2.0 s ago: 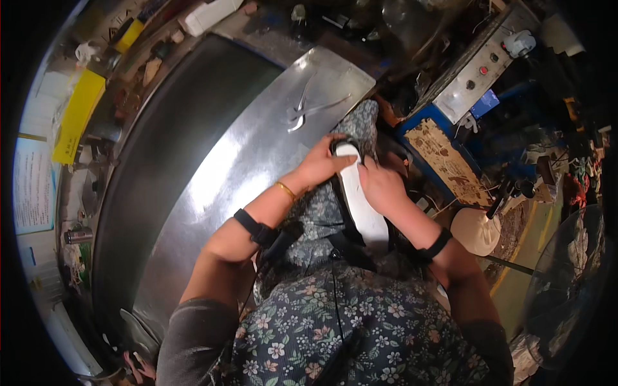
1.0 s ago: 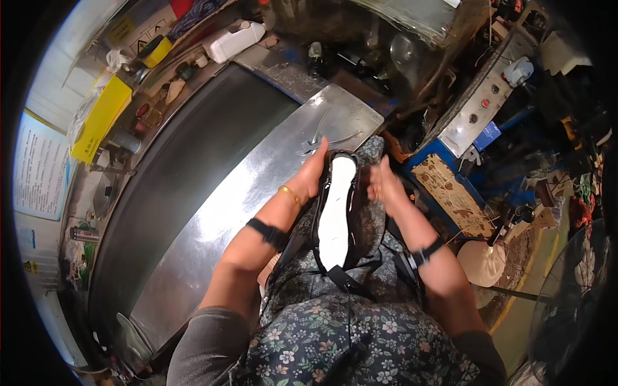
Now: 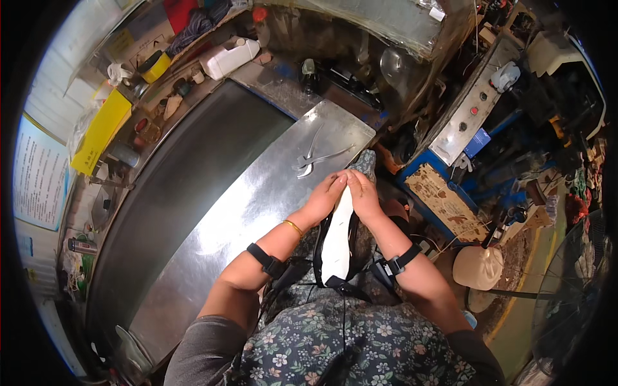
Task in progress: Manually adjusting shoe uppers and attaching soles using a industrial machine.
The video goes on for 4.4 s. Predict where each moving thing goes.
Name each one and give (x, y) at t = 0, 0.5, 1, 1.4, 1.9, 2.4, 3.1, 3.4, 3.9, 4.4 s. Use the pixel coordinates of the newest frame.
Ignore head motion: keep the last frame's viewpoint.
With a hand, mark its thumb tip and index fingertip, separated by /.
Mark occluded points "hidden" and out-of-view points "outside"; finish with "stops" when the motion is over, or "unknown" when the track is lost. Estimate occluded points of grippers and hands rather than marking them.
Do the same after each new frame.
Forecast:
black glossy shoe with white insole: (339, 230) (338, 235) (343, 215) (545, 166) (551, 162) (553, 153) (558, 141) stops
left hand: (346, 178)/(346, 174) (344, 190)/(338, 174) (323, 195)/(313, 177) (334, 248)/(340, 233) (335, 240)/(338, 231) (338, 235)/(338, 229) stops
right hand: (349, 175)/(339, 175) (345, 176)/(339, 170) (347, 236)/(347, 200) (529, 196)/(552, 171) (534, 181)/(546, 160) (535, 168)/(548, 151) (544, 150)/(555, 135) (546, 149)/(557, 136) (546, 150)/(557, 136) (552, 144)/(560, 132)

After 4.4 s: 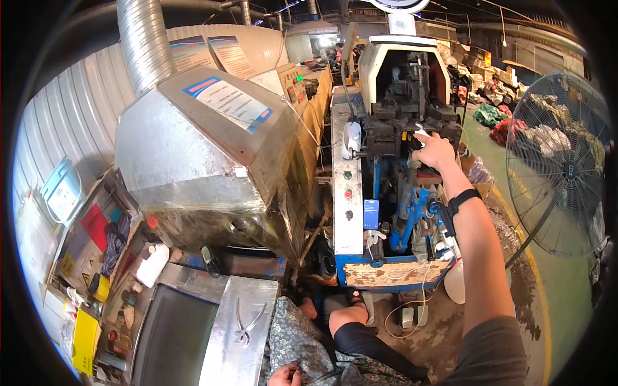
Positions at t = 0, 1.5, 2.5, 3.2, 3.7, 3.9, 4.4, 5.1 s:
black glossy shoe with white insole: (420, 141) (426, 173) (271, 379) (278, 308) (220, 254) stops
left hand: (297, 371)/(296, 367) (301, 370)/(302, 365) (277, 349)/(293, 342) (230, 366)/(225, 355) (236, 373)/(231, 360) (236, 375)/(231, 361) (231, 368)/(228, 357) (225, 366)/(223, 357)
right hand: (417, 157)/(418, 136) (427, 209)/(432, 178) (283, 365)/(267, 349) (317, 293)/(308, 293) (220, 268)/(229, 242) (222, 278)/(224, 256) (273, 365)/(269, 361) (273, 371)/(269, 369)

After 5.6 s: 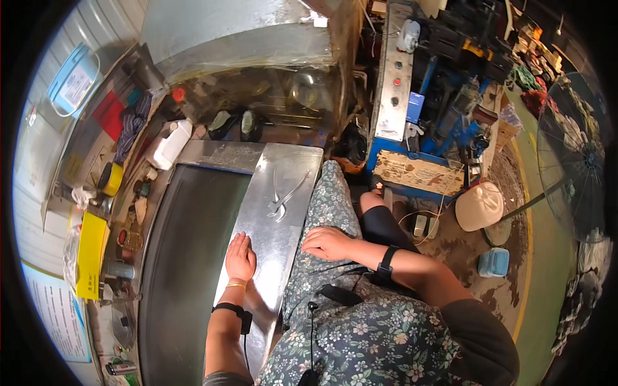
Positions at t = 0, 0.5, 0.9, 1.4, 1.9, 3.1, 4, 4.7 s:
right hand: (308, 252)/(305, 250) (306, 251)/(303, 249) (310, 253)/(305, 251) (319, 244)/(314, 243) (314, 248)/(310, 246) (319, 235)/(315, 234) (318, 242)/(314, 240) (315, 246)/(310, 243)

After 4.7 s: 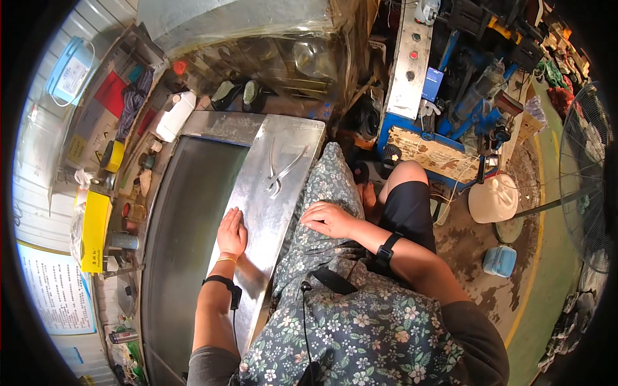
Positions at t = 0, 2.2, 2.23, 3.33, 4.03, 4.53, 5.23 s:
black glossy shoe with white insole: hidden (198, 365) (199, 364) (288, 217) (335, 208) (337, 221) (313, 217)
left hand: (240, 225)/(240, 212) (210, 367)/(199, 370) (210, 366)/(198, 371) (299, 274)/(263, 226) (327, 174)/(322, 159) (332, 182)/(325, 171) (304, 182)/(299, 195)
right hand: (309, 226)/(303, 223) (311, 215)/(307, 212) (311, 215)/(307, 212) (281, 162)/(278, 141) (352, 187)/(344, 190) (338, 197)/(345, 202) (315, 207)/(332, 191)

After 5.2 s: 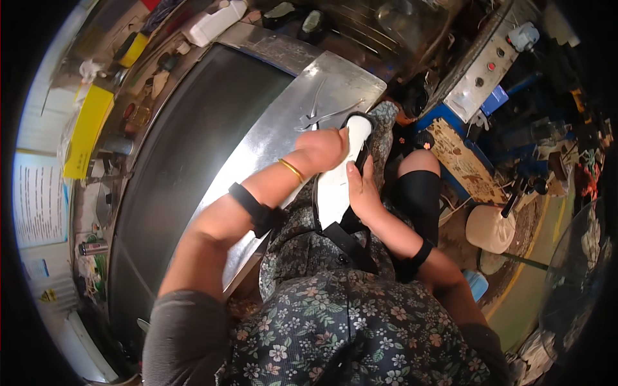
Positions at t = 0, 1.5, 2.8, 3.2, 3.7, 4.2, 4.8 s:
black glossy shoe with white insole: (342, 177) (352, 192) (572, 146) (572, 132) (572, 116) (578, 112) (578, 111)
left hand: (349, 138)/(335, 148) (367, 128)/(364, 134) (364, 195)/(369, 190) (362, 195)/(365, 190) (359, 195)/(362, 191) (362, 192)/(365, 185) (360, 193)/(363, 185)
right hand: (352, 169)/(369, 158) (376, 125)/(376, 131) (565, 140)/(572, 133) (559, 136)/(569, 128) (565, 113)/(573, 109) (572, 110)/(577, 106) (571, 109)/(577, 106)

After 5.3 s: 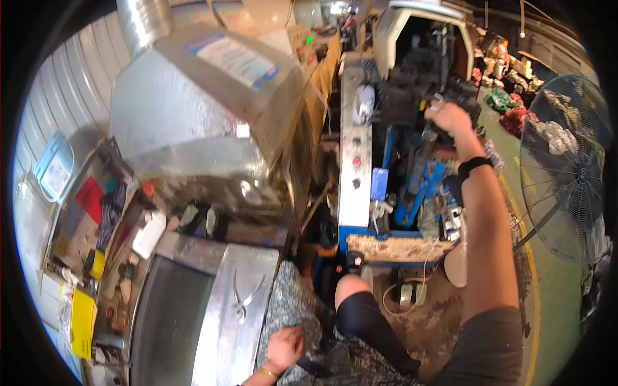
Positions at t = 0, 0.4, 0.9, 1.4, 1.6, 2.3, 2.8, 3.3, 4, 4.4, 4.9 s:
black glossy shoe with white insole: (437, 109) (447, 106) (451, 107) (447, 129) (445, 140) (288, 337) (319, 337) (282, 271) (240, 214) stops
left hand: (302, 339)/(302, 335) (303, 340)/(303, 334) (304, 339)/(304, 333) (303, 339)/(303, 335) (306, 337)/(308, 332) (278, 324)/(290, 320) (282, 316)/(302, 318) (227, 297)/(227, 292) (274, 246)/(268, 238) (268, 253)/(265, 245) (269, 253)/(267, 245)
right hand: (428, 114)/(434, 105) (437, 103)/(435, 103) (438, 101)/(437, 100) (438, 153)/(457, 127) (439, 169)/(448, 128) (305, 293)/(294, 280) (303, 319)/(286, 307) (292, 276)/(292, 264) (335, 297)/(336, 297) (339, 279)/(344, 283) (342, 278)/(337, 278)

